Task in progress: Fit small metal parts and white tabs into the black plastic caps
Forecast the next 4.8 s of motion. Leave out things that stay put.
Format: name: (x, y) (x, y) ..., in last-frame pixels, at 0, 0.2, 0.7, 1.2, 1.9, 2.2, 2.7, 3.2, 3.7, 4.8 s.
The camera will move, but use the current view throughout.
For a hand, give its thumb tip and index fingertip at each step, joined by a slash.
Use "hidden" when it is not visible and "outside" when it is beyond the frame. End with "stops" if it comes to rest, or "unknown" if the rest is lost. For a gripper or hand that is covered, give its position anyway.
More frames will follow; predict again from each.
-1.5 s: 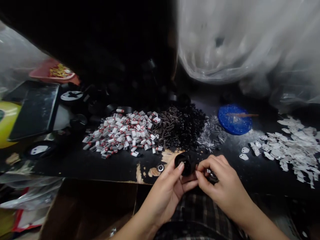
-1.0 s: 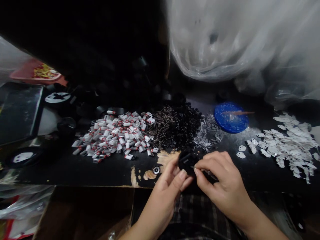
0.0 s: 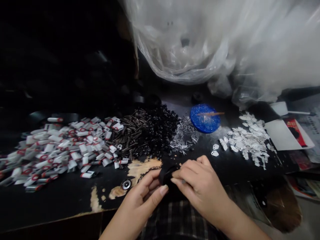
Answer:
round black plastic cap: (169, 175) (165, 168) (160, 165) (165, 168) (153, 164) (157, 167) (155, 175) hidden hidden hidden
small screwdriver with dark handle: (223, 162) (228, 159) (232, 158) (212, 166) (184, 188) (178, 187) hidden hidden hidden (146, 150)
flat white tab with holes: (214, 153) (214, 153) (216, 156) (196, 164) (166, 174) (162, 172) (160, 178) hidden hidden hidden
small metal pin: (164, 167) (164, 166) (160, 161) (164, 167) (152, 160) (155, 167) hidden hidden hidden hidden
left hand: (167, 184)/(169, 169) (158, 172)/(166, 162) (150, 171)/(162, 165) (156, 173)/(168, 164) (147, 169)/(156, 161) (151, 177)/(155, 162) (156, 175)/(154, 174) outside (61, 128)/(66, 124) (110, 156)/(114, 145)
right hand: (177, 178)/(175, 182) (217, 156)/(216, 154) (219, 155)/(218, 153) (200, 162)/(201, 166) (169, 179)/(164, 180) (165, 177)/(160, 180) (163, 183)/(159, 188) (125, 192)/(110, 198) (142, 185)/(121, 192) (135, 155)/(130, 146)

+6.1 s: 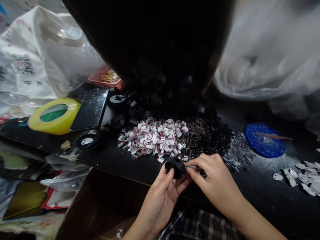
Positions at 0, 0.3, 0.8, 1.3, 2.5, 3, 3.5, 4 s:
round black plastic cap: (175, 167) (173, 158) (186, 150) (190, 150) (212, 178) (213, 171) (214, 165) (225, 167)
small screwdriver with dark handle: (198, 170) (186, 153) (212, 157) (216, 159) (247, 171) (275, 166) (304, 161) (266, 174)
small white and red insert: hidden hidden hidden hidden (229, 164) (281, 146) (274, 148) (239, 165)
left hand: (173, 167)/(177, 161) (172, 158)/(173, 150) (187, 150)/(189, 147) (188, 150)/(191, 146) (208, 172)/(206, 165) unknown
right hand: (189, 167)/(187, 168) (192, 151)/(189, 152) (205, 155)/(202, 154) (212, 157)/(208, 156) (237, 164)/(238, 165) (283, 146)/(282, 147) (282, 148)/(281, 153) (245, 166)/(244, 168)

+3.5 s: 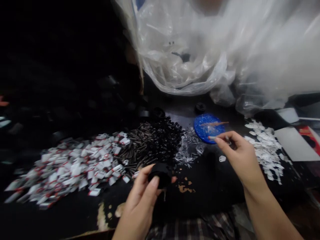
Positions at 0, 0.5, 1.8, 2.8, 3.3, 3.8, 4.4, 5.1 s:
round black plastic cap: (161, 175) (167, 176) (165, 181) (157, 186) (161, 194) (161, 195) (148, 190) (154, 195)
small screwdriver with dark handle: (231, 144) (200, 171) (191, 187) (187, 194) (187, 199) (190, 202) (184, 199) (187, 202)
small white and red insert: (212, 138) (178, 170) hidden hidden hidden hidden hidden hidden
left hand: (157, 175)/(155, 164) (164, 175)/(168, 169) (160, 179)/(163, 172) (153, 185)/(157, 178) (158, 190)/(163, 181) (157, 191)/(165, 183) (146, 186)/(150, 177) (154, 190)/(160, 180)
right hand: (216, 137)/(218, 141) (182, 169)/(183, 171) (183, 181)/(178, 181) (177, 187)/(172, 185) (173, 196)/(169, 193) (174, 198)/(171, 199) (179, 201)/(169, 196) (177, 206)/(171, 199)

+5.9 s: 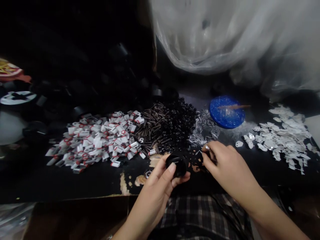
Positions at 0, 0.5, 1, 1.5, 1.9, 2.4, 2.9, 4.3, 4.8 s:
round black plastic cap: (177, 165) (176, 163) (186, 162) (188, 163) (190, 161) (177, 154) (181, 157) (89, 222) hidden
small screwdriver with dark handle: (210, 153) (206, 168) (206, 171) (205, 171) (248, 145) (206, 174) (199, 174) (165, 183) (163, 184)
flat white tab with holes: (239, 144) (239, 144) (239, 144) (239, 144) (236, 145) (188, 164) (182, 159) (86, 224) hidden
small metal pin: hidden (189, 163) (187, 160) (187, 159) (187, 159) (175, 150) (179, 154) hidden hidden
left hand: (175, 163)/(179, 156) (174, 160)/(178, 154) (186, 169)/(186, 156) (189, 171)/(189, 160) (182, 165)/(183, 155) (173, 158)/(177, 152) (179, 165)/(179, 154) (78, 226)/(82, 214) (49, 124)/(32, 100)
right hand: (206, 153)/(205, 156) (194, 165)/(194, 170) (195, 163)/(191, 167) (199, 166)/(194, 170) (238, 143)/(240, 148) (195, 169)/(190, 168) (192, 166)/(185, 167) (152, 181)/(146, 185) (150, 182)/(145, 183)

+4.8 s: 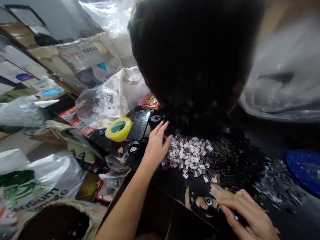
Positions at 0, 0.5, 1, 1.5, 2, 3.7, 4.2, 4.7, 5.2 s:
round black plastic cap: hidden (183, 142) (210, 202) (193, 176) (208, 180) (217, 183) (238, 199) (230, 188) (245, 193)
small screwdriver with dark handle: (239, 218) (242, 208) (230, 208) (213, 179) (234, 190) (242, 192) (297, 216) outside outside
small white and red insert: hidden hidden hidden hidden hidden hidden (268, 197) outside outside
left hand: (172, 138)/(171, 125) (185, 152)/(176, 138) (206, 200)/(210, 188) (193, 176)/(193, 168) (206, 178)/(208, 170) (212, 183)/(210, 174) (233, 191)/(226, 179) (228, 184)/(222, 172) unknown
right hand: (224, 207)/(221, 206) (222, 199)/(218, 194) (215, 204)/(212, 197) (213, 178)/(213, 180) (228, 188)/(227, 190) (238, 191)/(234, 191) (285, 202)/(285, 202) outside outside

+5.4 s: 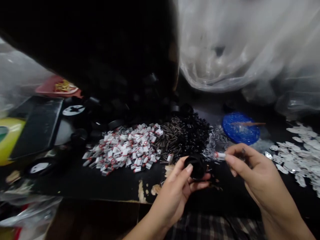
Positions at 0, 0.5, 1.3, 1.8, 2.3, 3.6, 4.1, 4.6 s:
round black plastic cap: (195, 167) (194, 172) (183, 179) (180, 174) (178, 174) (186, 184) (174, 177) (180, 201)
small screwdriver with dark handle: (243, 157) (231, 175) (215, 170) (209, 172) (212, 182) (214, 192) (206, 185) (212, 205)
small white and red insert: (219, 155) (206, 170) hidden hidden hidden hidden hidden hidden
left hand: (192, 165)/(195, 160) (190, 174)/(194, 165) (181, 176)/(187, 171) (177, 171)/(182, 164) (175, 172)/(179, 163) (184, 178)/(191, 172) (173, 171)/(177, 168) (179, 198)/(183, 185)
right hand: (226, 153)/(227, 157) (211, 170)/(210, 171) (206, 167)/(201, 167) (203, 170)/(202, 171) (197, 177)/(193, 175) (197, 186)/(196, 185) (198, 187)/(188, 174) (203, 205)/(201, 214)

